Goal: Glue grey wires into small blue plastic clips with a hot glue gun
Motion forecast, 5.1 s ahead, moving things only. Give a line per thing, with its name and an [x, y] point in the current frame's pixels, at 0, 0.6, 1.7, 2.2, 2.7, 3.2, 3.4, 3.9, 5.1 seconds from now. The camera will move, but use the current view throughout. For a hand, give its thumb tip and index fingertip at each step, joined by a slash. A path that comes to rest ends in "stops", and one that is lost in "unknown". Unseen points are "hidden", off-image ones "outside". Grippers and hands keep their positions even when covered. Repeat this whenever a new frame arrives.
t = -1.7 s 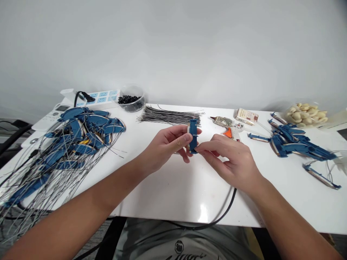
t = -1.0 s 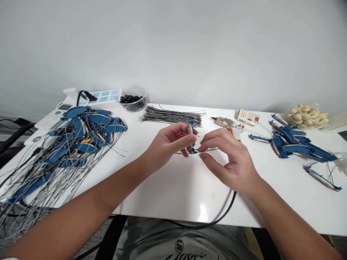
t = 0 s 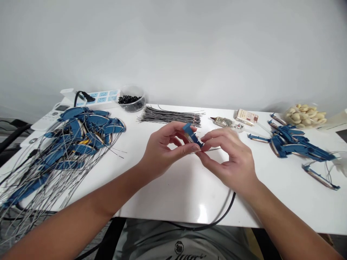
small blue plastic clip: [192, 136] [194, 147] [192, 148] [192, 150] [192, 150] [192, 145] [192, 140] [190, 132] [196, 140]
pair of grey wires: [204, 145] [209, 140] [209, 131] [207, 131] [207, 130] [203, 130] [205, 129] [209, 137] [203, 153]
left hand: [198, 150]/[194, 132] [202, 164]/[200, 139] [203, 162]/[197, 140] [203, 163]/[197, 142] [202, 164]/[198, 141] [204, 162]/[197, 140] [202, 155]/[197, 134] [191, 137]/[195, 129] [195, 153]/[202, 140]
right hand: [201, 151]/[204, 152] [206, 149]/[209, 151] [207, 148]/[207, 149] [207, 149]/[206, 149] [207, 150]/[206, 150] [206, 152]/[207, 148] [208, 156]/[208, 140] [217, 140]/[213, 144] [206, 156]/[204, 163]

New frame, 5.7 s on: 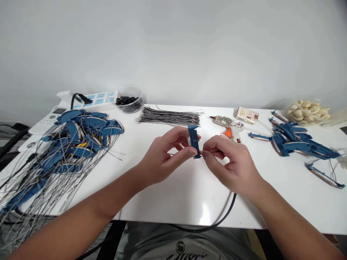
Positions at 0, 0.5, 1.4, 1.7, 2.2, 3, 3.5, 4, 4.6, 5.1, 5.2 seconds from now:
small blue plastic clip: [194, 141] [185, 137] [187, 151] [188, 154] [188, 154] [188, 155] [189, 155] [189, 155] [187, 150] [185, 153] [185, 153]
pair of grey wires: [202, 153] [198, 143] [206, 138] [207, 136] [207, 135] [207, 135] [207, 135] [208, 135] [211, 135] [208, 134] [208, 133]
left hand: [196, 152]/[199, 139] [195, 150]/[188, 139] [204, 172]/[191, 145] [204, 175]/[192, 147] [204, 175]/[193, 147] [204, 173]/[194, 148] [205, 174]/[194, 148] [202, 174]/[192, 147] [201, 168]/[191, 145] [200, 176]/[190, 148] [200, 179]/[191, 147]
right hand: [206, 153]/[206, 158] [197, 157]/[200, 153] [202, 155]/[205, 156] [202, 156]/[206, 157] [202, 155]/[206, 157] [203, 154]/[207, 156] [202, 155]/[208, 156] [203, 155]/[208, 157] [207, 158]/[213, 159] [206, 156]/[206, 162] [206, 156]/[206, 162]

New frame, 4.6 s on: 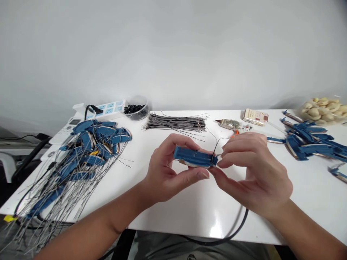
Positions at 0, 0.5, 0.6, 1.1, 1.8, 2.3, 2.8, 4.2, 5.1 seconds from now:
small blue plastic clip: [195, 157] [192, 161] [192, 161] [192, 153] [191, 141] [192, 149] [192, 156] [176, 124] [177, 133]
hot glue gun: [235, 127] [235, 127] [235, 127] [235, 127] [235, 127] [235, 127] [235, 127] [231, 126] [269, 106]
pair of grey wires: [219, 141] [215, 140] [215, 139] [214, 136] [211, 127] [214, 131] [216, 130] [210, 127] [211, 151]
left hand: [210, 177]/[198, 152] [209, 186]/[198, 155] [210, 188]/[198, 155] [204, 169]/[195, 147] [200, 150]/[193, 139] [201, 160]/[196, 143] [204, 170]/[197, 147] [179, 124]/[179, 122] [175, 124]/[184, 136]
right hand: [215, 164]/[222, 167] [214, 163]/[215, 170] [214, 163]/[215, 170] [214, 155]/[214, 164] [220, 152]/[216, 157] [227, 151]/[225, 155] [232, 151]/[227, 158] [229, 133]/[239, 135] [250, 124]/[244, 116]

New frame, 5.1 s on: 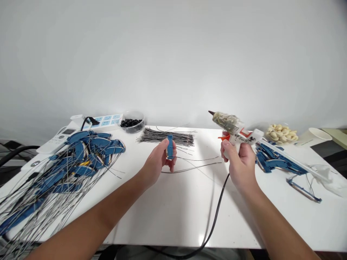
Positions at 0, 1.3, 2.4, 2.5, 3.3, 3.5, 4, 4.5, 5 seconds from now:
small blue plastic clip: [170, 147] [179, 152] [179, 153] [179, 153] [179, 152] [179, 153] [177, 153] [174, 155] [173, 155]
hot glue gun: [236, 130] [205, 149] stops
pair of grey wires: [197, 163] [201, 185] [201, 185] [202, 185] [202, 184] [201, 184] [201, 185] [194, 185] [192, 186]
left hand: [170, 139]/[176, 150] [175, 145]/[186, 153] [176, 145]/[186, 154] [176, 145]/[186, 153] [175, 144]/[186, 153] [175, 145]/[185, 153] [175, 145]/[183, 156] [174, 145]/[180, 158] [174, 145]/[178, 160]
right hand: [226, 142]/[223, 136] [201, 160]/[197, 158] [201, 159]/[202, 166] [202, 159]/[204, 168] [202, 160]/[208, 172] [202, 160]/[205, 169] [202, 161]/[214, 175] [202, 160]/[206, 168] [202, 159]/[208, 170]

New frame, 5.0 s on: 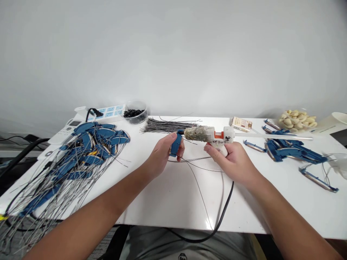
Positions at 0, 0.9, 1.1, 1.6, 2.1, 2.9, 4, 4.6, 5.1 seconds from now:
small blue plastic clip: [176, 143] [172, 139] [167, 136] [170, 139] [181, 145] [189, 152] stops
hot glue gun: [209, 136] [220, 137] [221, 138] [220, 135] stops
pair of grey wires: [196, 174] [196, 179] [191, 176] [196, 187] [204, 187] [209, 190] stops
single grey wire: [194, 160] [194, 160] [194, 160] [206, 156] [196, 137] [194, 140] stops
left hand: [177, 133]/[182, 148] [171, 129]/[179, 143] [166, 125]/[174, 139] [169, 128]/[177, 142] [180, 134]/[189, 149] [187, 139]/[199, 155] [191, 146]/[200, 157] stops
right hand: [206, 147]/[212, 158] [221, 140]/[234, 151] [221, 138]/[230, 138] [177, 163]/[178, 164] [202, 134]/[203, 142] [202, 141]/[206, 150] [201, 144]/[206, 153] [200, 146]/[203, 153] [202, 145]/[206, 153]

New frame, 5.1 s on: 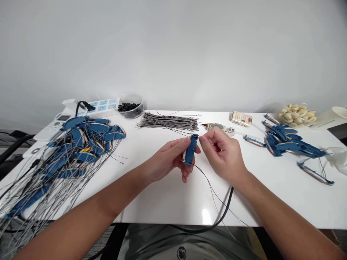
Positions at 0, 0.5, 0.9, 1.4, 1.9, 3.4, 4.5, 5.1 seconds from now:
small blue plastic clip: [191, 149] [191, 151] [190, 152] [188, 152] [187, 154] [185, 155] [185, 155] [188, 142]
pair of grey wires: [212, 189] [212, 190] [211, 191] [207, 191] [207, 193] [201, 198] [201, 196] [202, 194]
left hand: [190, 139]/[198, 153] [192, 140]/[198, 155] [192, 141]/[196, 156] [190, 138]/[196, 157] [193, 145]/[192, 159] [191, 138]/[191, 161] [191, 139]/[190, 161] [193, 145]/[184, 156]
right hand: [202, 140]/[207, 148] [202, 141]/[205, 150] [200, 142]/[204, 150] [200, 143]/[205, 149] [200, 146]/[203, 151] [198, 152]/[204, 155] [196, 151]/[202, 155] [196, 149]/[198, 154]

